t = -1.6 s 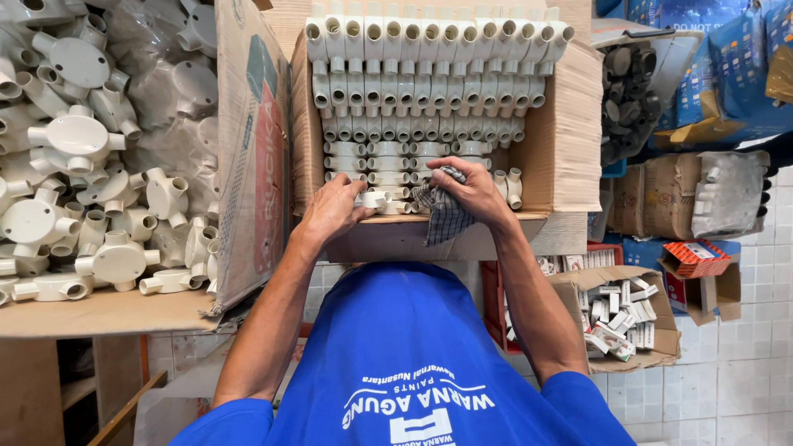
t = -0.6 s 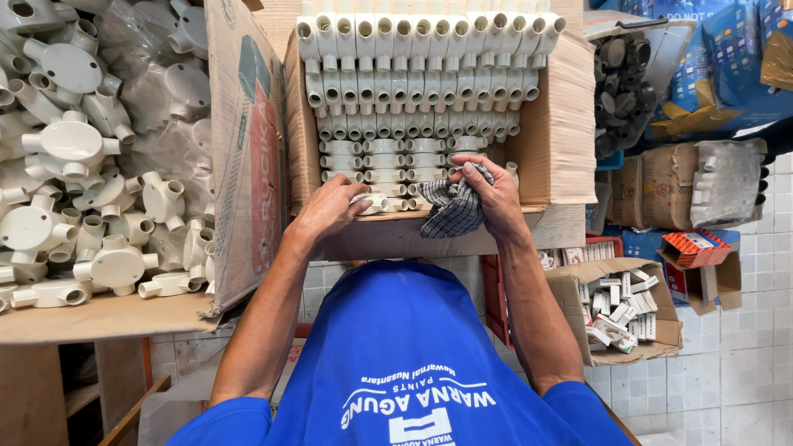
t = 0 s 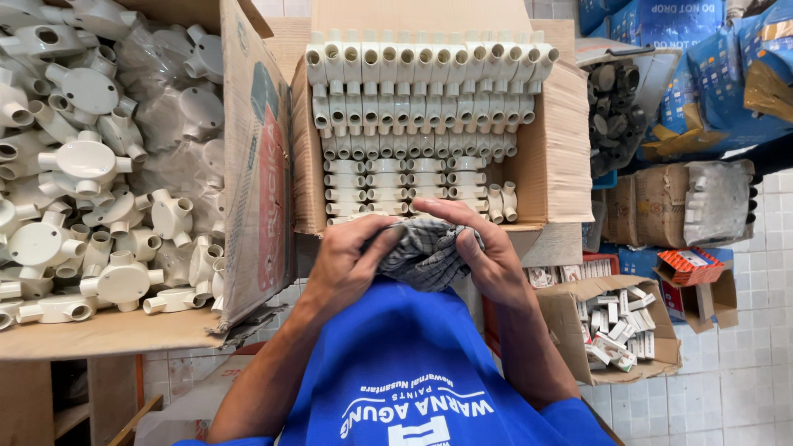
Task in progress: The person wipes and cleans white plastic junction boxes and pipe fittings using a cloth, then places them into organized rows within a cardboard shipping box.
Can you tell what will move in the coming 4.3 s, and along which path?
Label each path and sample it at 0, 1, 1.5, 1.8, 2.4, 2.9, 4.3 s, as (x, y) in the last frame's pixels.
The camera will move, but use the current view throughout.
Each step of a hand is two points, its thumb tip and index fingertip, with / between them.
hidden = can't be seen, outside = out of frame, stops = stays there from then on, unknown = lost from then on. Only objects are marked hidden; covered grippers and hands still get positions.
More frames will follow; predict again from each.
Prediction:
grey checkered cloth: (421, 251) (411, 250) (403, 188) (457, 222) (517, 222) (506, 202) (495, 214)
white plastic junction box: hidden (59, 157) (251, 207) (431, 254) (421, 215) (468, 253) (376, 200)
left hand: (399, 240)/(409, 234) (137, 172)/(69, 129) (385, 251)/(374, 218) (421, 272)/(434, 244) (424, 263)/(415, 181) (464, 276)/(473, 211) (370, 216)/(383, 199)
right hand: (461, 237)/(424, 210) (391, 281)/(402, 241) (375, 284)/(384, 253) (460, 222)/(454, 228) (442, 246)/(467, 226) (484, 237)/(511, 213) (522, 197)/(513, 193)

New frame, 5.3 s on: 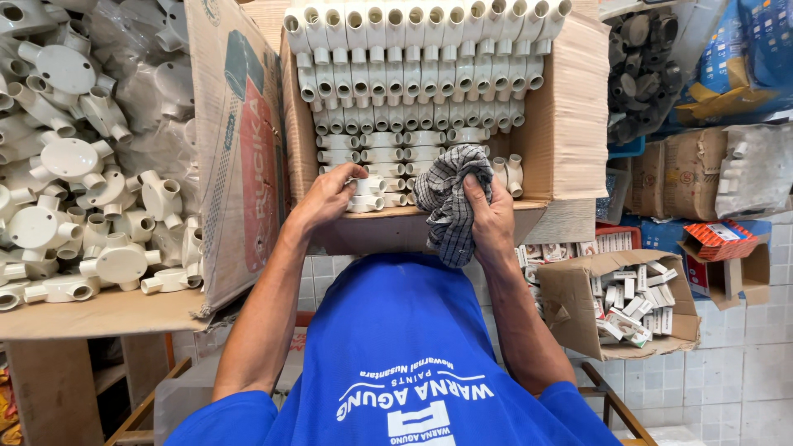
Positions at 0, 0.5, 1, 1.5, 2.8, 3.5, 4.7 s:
grey checkered cloth: (452, 198) (442, 199) (428, 200) (393, 215) (435, 203) (487, 176) (476, 182)
white plastic junction box: (161, 198) (161, 198) (145, 197) (194, 190) (407, 247) (434, 242) (359, 148)
left hand: (357, 192)/(368, 183) (347, 188)/(347, 168) (194, 214)/(170, 181) (177, 199)/(170, 161) (425, 272)/(445, 204) (421, 250)/(437, 212) (382, 153)/(362, 147)
right hand: (468, 178)/(462, 177) (463, 180)/(455, 175) (457, 186)/(440, 176) (446, 223)/(414, 205) (453, 193)/(453, 159) (490, 153)/(498, 136) (482, 174)/(486, 185)

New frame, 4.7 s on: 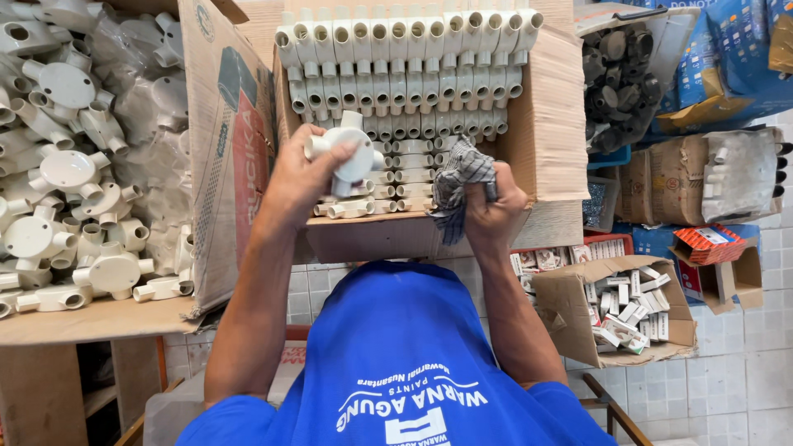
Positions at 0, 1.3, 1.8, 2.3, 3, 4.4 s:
grey checkered cloth: (461, 183) (459, 205) (449, 207) (419, 206) (252, 173) (464, 203)
white plastic junction box: (347, 152) (356, 176) (349, 173) stops
white plastic junction box: hidden hidden hidden (44, 171) (186, 199) (427, 201)
left hand: (368, 155)/(349, 151) (377, 167)/(374, 152) (355, 156)/(352, 140) (100, 144)/(70, 163) (218, 244)/(202, 229) (423, 212)/(437, 208)
right hand: (466, 175)/(470, 186) (471, 187)/(470, 195) (478, 188)/(462, 192) (460, 211)/(419, 154) (229, 274)/(244, 167) (450, 220)/(470, 186)

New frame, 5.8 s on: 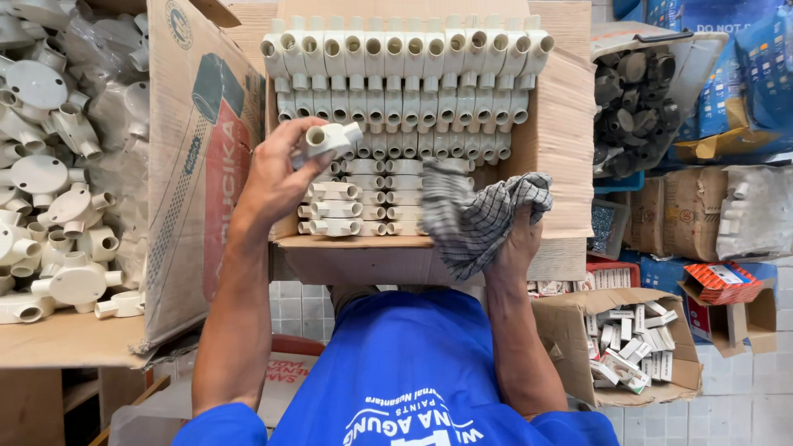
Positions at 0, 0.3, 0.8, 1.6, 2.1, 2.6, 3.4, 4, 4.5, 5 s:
grey checkered cloth: (481, 221) (497, 219) (498, 219) (463, 210) (395, 221) (343, 214) (443, 225) (471, 216) (447, 234) (449, 227)
white plastic junction box: (330, 140) (337, 171) (341, 174) (332, 171) stops
white plastic junction box: (38, 175) (38, 175) (38, 175) (35, 175) (33, 175) (273, 191) (412, 247) (439, 257) (407, 242) (411, 251)
left hand: (338, 171)/(334, 139) (330, 189)/(342, 168) (339, 182)/(356, 168) (50, 174)/(46, 163) (100, 223)/(40, 195) (324, 263)/(260, 203) (436, 273)/(413, 187) (418, 282)/(429, 216) (416, 260)/(419, 265) (403, 319)/(421, 260)
right hand: (530, 197)/(510, 196) (555, 205)/(535, 192) (539, 196)/(523, 187) (509, 190)/(476, 184) (436, 198)/(403, 196) (313, 285)/(311, 217) (424, 279)/(436, 231) (473, 231)/(471, 230) (433, 275)/(450, 245) (407, 284)/(426, 240)

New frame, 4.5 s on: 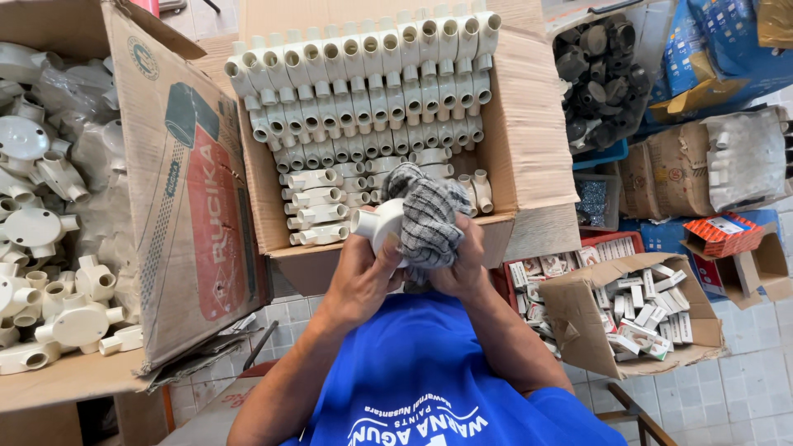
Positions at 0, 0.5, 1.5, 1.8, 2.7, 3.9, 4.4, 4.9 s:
grey checkered cloth: (428, 218) (426, 209) (463, 240) (441, 227) (407, 257) (467, 206) (459, 221) (441, 216)
white plastic junction box: (387, 228) (390, 233) (398, 255) (402, 265) (352, 247) (389, 194) (395, 240) (399, 249)
left hand: (396, 241)/(403, 249) (387, 294)/(404, 243) (413, 281)/(396, 248) (408, 292)/(394, 254) (363, 270)/(348, 241) (403, 210)/(388, 185) (411, 239)/(412, 213) (395, 193)/(416, 155)
right hand: (421, 259)/(432, 228) (396, 271)/(407, 224) (462, 228)/(461, 236) (432, 246)/(445, 249) (406, 264)/(390, 261) (441, 233)/(445, 207) (451, 249)/(450, 240) (425, 252)/(425, 231)

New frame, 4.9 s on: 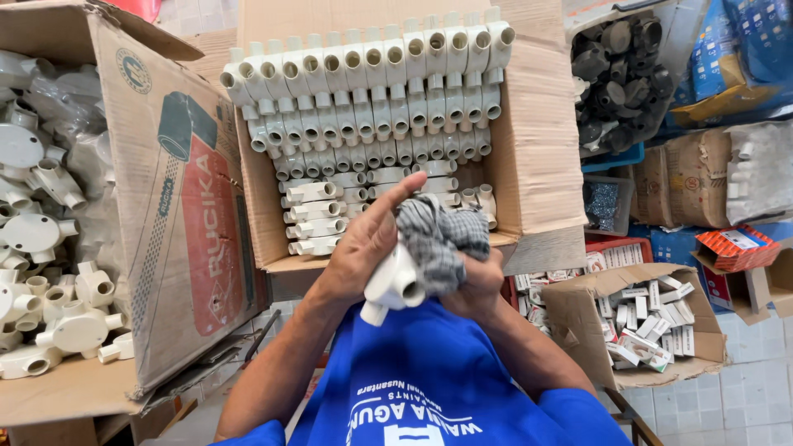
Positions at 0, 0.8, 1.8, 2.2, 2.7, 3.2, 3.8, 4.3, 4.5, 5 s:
grey checkered cloth: (440, 240) (420, 245) (436, 242) (439, 243) (439, 245) stops
white plastic junction box: (393, 280) (371, 289) (301, 155) (315, 171) (319, 176) stops
left hand: (389, 224)/(415, 179) (385, 283)/(385, 196) (303, 162)/(290, 152) (307, 176)/(308, 166) (318, 167)/(317, 179) (327, 169)/(319, 187) (326, 160)/(318, 182) (325, 181)/(326, 178) (325, 178)/(326, 171) (319, 173)/(317, 162)
right hand: (422, 277)/(423, 255) (414, 309)/(410, 258) (433, 228)/(442, 223) (435, 225)/(443, 220) (429, 224)/(436, 218) stops

